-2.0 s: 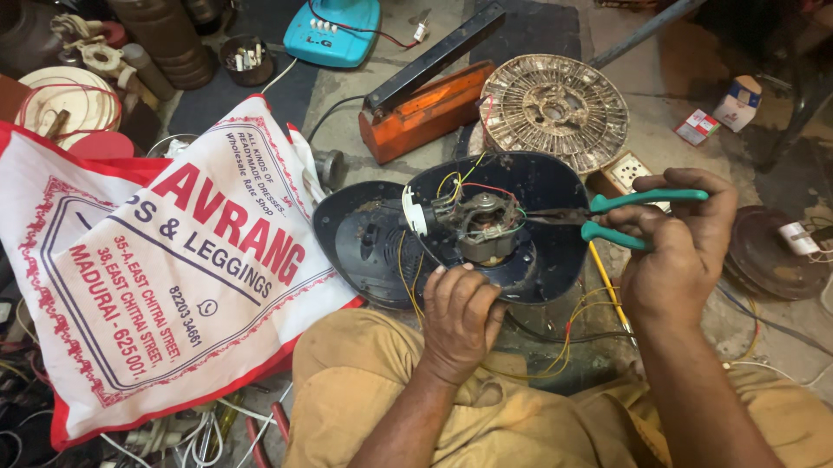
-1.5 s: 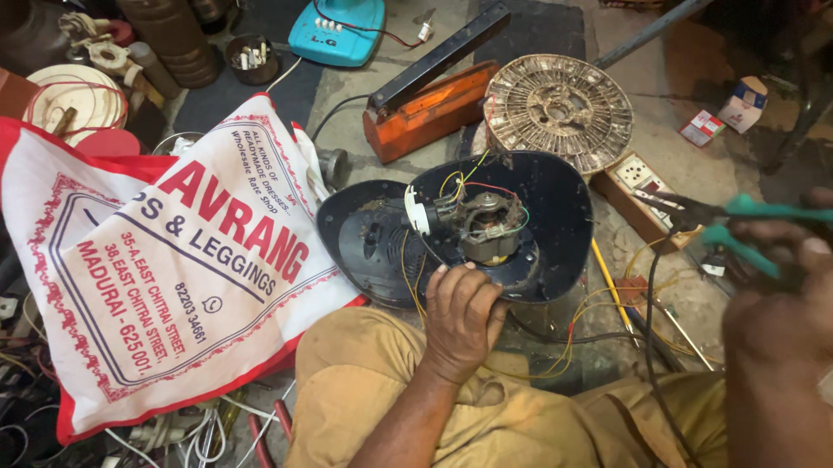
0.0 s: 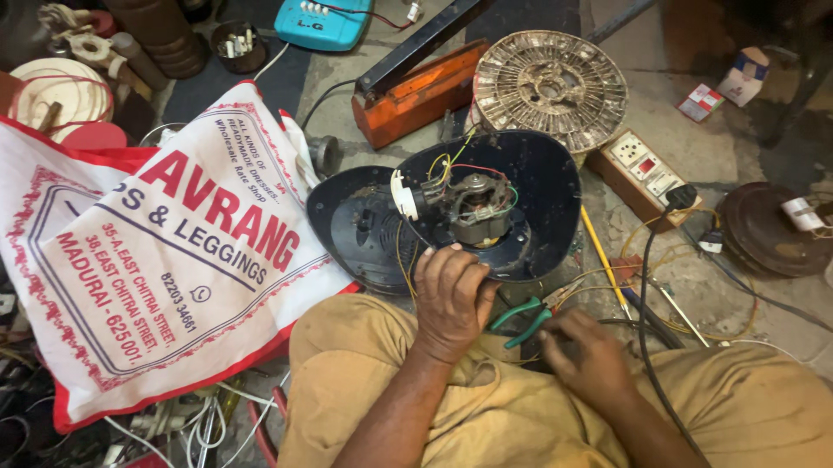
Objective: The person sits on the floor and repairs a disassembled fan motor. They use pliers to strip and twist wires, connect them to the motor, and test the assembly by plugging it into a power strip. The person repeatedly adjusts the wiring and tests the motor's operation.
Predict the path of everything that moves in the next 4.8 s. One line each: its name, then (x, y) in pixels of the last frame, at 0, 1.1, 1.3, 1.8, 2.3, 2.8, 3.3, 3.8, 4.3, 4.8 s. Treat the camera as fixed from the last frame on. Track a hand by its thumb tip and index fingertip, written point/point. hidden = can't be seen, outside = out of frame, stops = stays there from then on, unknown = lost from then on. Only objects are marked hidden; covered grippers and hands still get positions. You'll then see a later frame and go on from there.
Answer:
dark housing with motor and wires: (487, 208) (494, 205) (496, 202) (500, 202) (503, 201) (499, 202) (493, 205) stops
black plug with power cord: (681, 198) (681, 198) (681, 198) (696, 194) (701, 190) (712, 189) (700, 192) (698, 191) (709, 189) (724, 220)
right hand: (546, 335)/(549, 329) (661, 261)/(660, 253) (712, 209)/(726, 190) (680, 204)/(707, 192) (681, 201)/(693, 201) (694, 203)/(706, 196) (699, 208)/(700, 183) (691, 217)/(689, 175) (707, 210)/(699, 183) (721, 234)/(716, 199)

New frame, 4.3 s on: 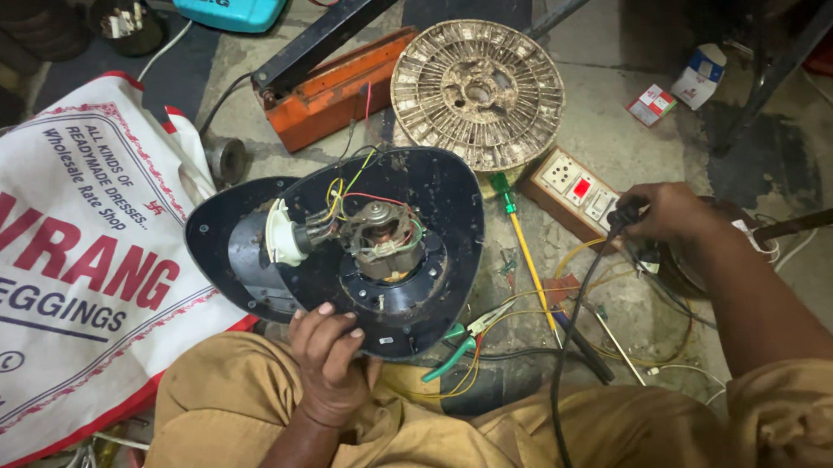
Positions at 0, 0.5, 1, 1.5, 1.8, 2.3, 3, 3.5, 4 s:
dark housing with motor and wires: (384, 247) (377, 247) (381, 254) (379, 264) (377, 258) (382, 246) (364, 243) stops
black plug with power cord: (626, 214) (640, 247) (628, 263) (616, 279) (608, 289) stops
left hand: (382, 343)/(357, 338) (378, 342)/(353, 334) (376, 345)/(358, 336) (367, 354)/(372, 340) (344, 355)/(348, 328) (298, 270)/(267, 242) (289, 270)/(258, 243) stops
right hand: (627, 234)/(620, 205) (638, 260)/(636, 222) (598, 250)/(589, 222) (526, 253)/(539, 222) (463, 243)/(481, 193) (474, 243)/(493, 200) (408, 237)/(397, 223) (415, 237)/(404, 229) (409, 241)/(397, 233)

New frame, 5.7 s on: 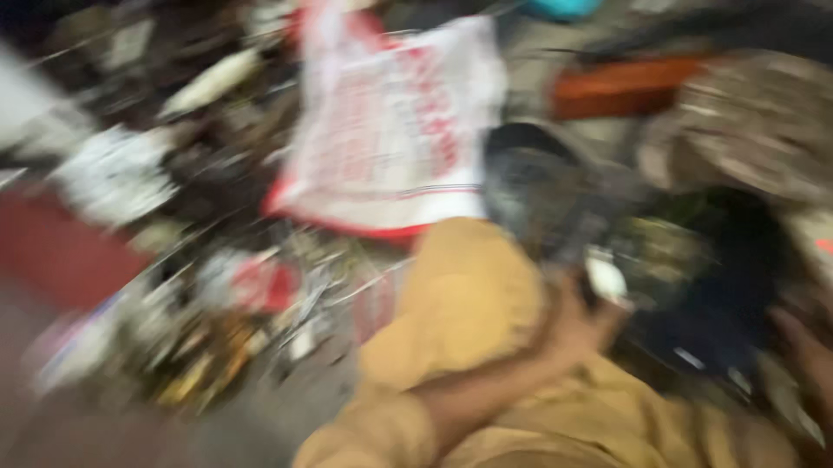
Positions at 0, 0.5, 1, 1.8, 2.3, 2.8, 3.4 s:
dark housing with motor and wires: (690, 279) (665, 298) (636, 283) (629, 259) (703, 293) (678, 328) (690, 352)
white and red printed shopping bag: (391, 130) (391, 130) (391, 130) (391, 130) (391, 130) (391, 130) (400, 172)
left hand: (639, 316)/(602, 274) (661, 250)/(645, 244) (635, 244)/(626, 239) (609, 220)/(606, 224) (634, 225)/(639, 213) (614, 261)/(619, 246) (497, 187)/(492, 176)
right hand: (776, 311)/(802, 282) outside outside outside outside (821, 424)/outside (766, 407)/(792, 392)

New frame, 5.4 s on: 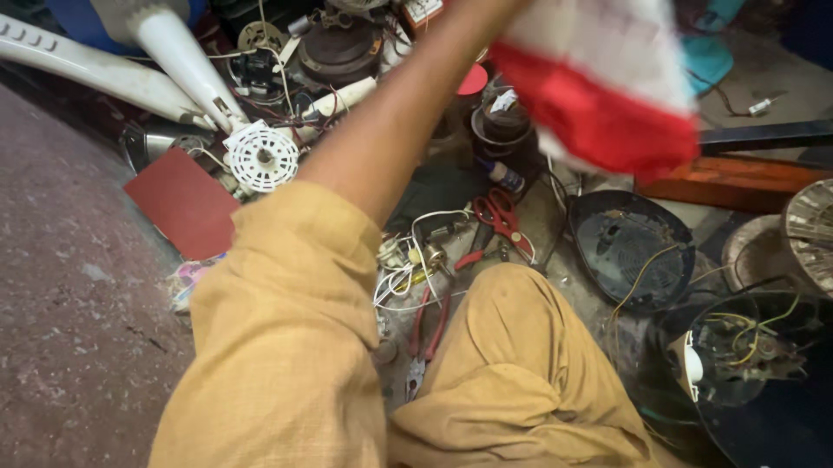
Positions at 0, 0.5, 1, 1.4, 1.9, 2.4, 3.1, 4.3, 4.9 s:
dark housing with motor and wires: (768, 371) (768, 371) (768, 371) (768, 371) (768, 371) (768, 371) (768, 375) (769, 318) (765, 316)
red-handled wire stripper: (478, 244) (478, 244) hidden hidden hidden outside outside outside outside

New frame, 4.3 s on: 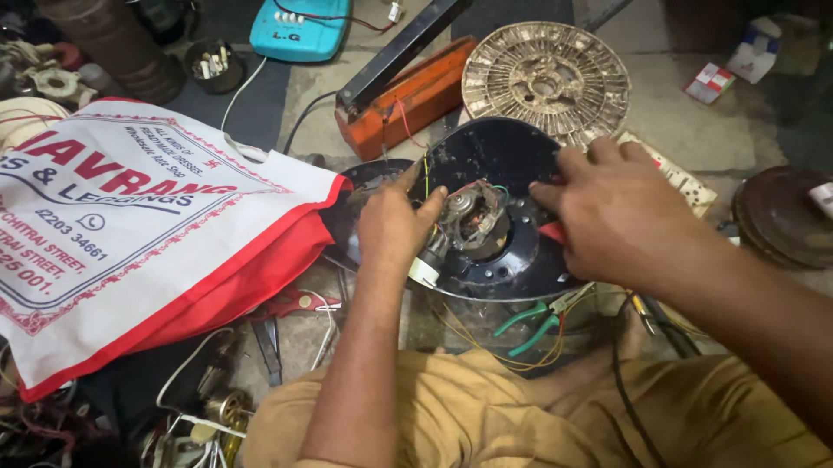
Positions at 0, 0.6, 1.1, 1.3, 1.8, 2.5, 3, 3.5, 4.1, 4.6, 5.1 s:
red-handled wire stripper: (552, 227) (531, 232) (550, 216) (558, 210) (577, 195) (605, 325) stops
left hand: (444, 191)/(416, 162) (439, 192)/(412, 163) (438, 193)/(410, 162) (439, 194)/(409, 163) (432, 193)/(406, 164) (435, 198)/(405, 169) (432, 198)/(405, 169) (433, 198)/(406, 168) (432, 196)/(404, 167) (427, 191)/(398, 166) (426, 189)/(398, 164)
right hand: (569, 239)/(536, 188) (539, 243)/(518, 204) (534, 248)/(519, 217) (532, 250)/(519, 222) (590, 238)/(583, 176) (506, 210)/(518, 174) (495, 197)/(501, 199) (496, 216)/(506, 208) (517, 177)/(511, 164) (536, 150)/(529, 133) (582, 141)/(571, 114)

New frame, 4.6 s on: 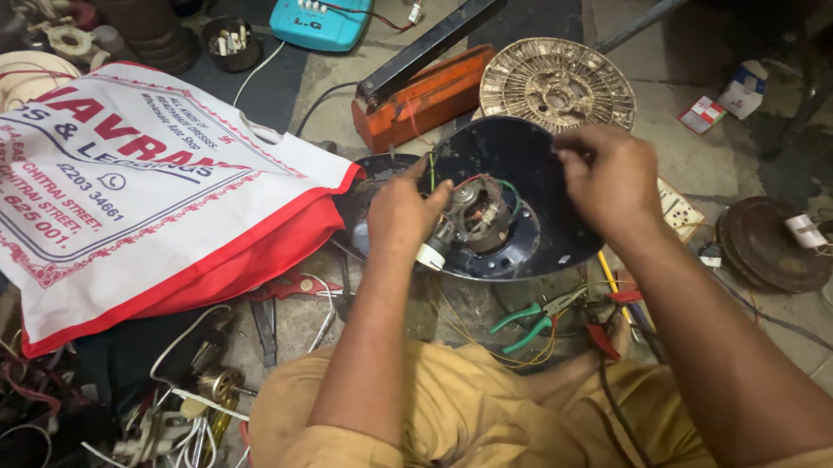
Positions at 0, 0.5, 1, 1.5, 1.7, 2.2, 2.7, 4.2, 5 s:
dark housing with motor and wires: (498, 204) (504, 201) (502, 201) (496, 211) (489, 209) (507, 213) (557, 221) (567, 227) (603, 226)
left hand: (450, 185)/(421, 158) (451, 182)/(422, 156) (448, 182)/(420, 160) (443, 195)/(416, 173) (433, 196)/(410, 177) (446, 220)/(414, 205) (491, 262)/(472, 204) (490, 262)/(478, 204) (553, 247)/(546, 192)
right hand: (564, 153)/(558, 136) (610, 147)/(602, 121) (604, 286)/(599, 269) (579, 231)/(573, 209) (532, 222)/(525, 213) (518, 235)/(523, 223) (556, 249)/(560, 248) (609, 209)/(602, 205) (668, 225)/(670, 218)

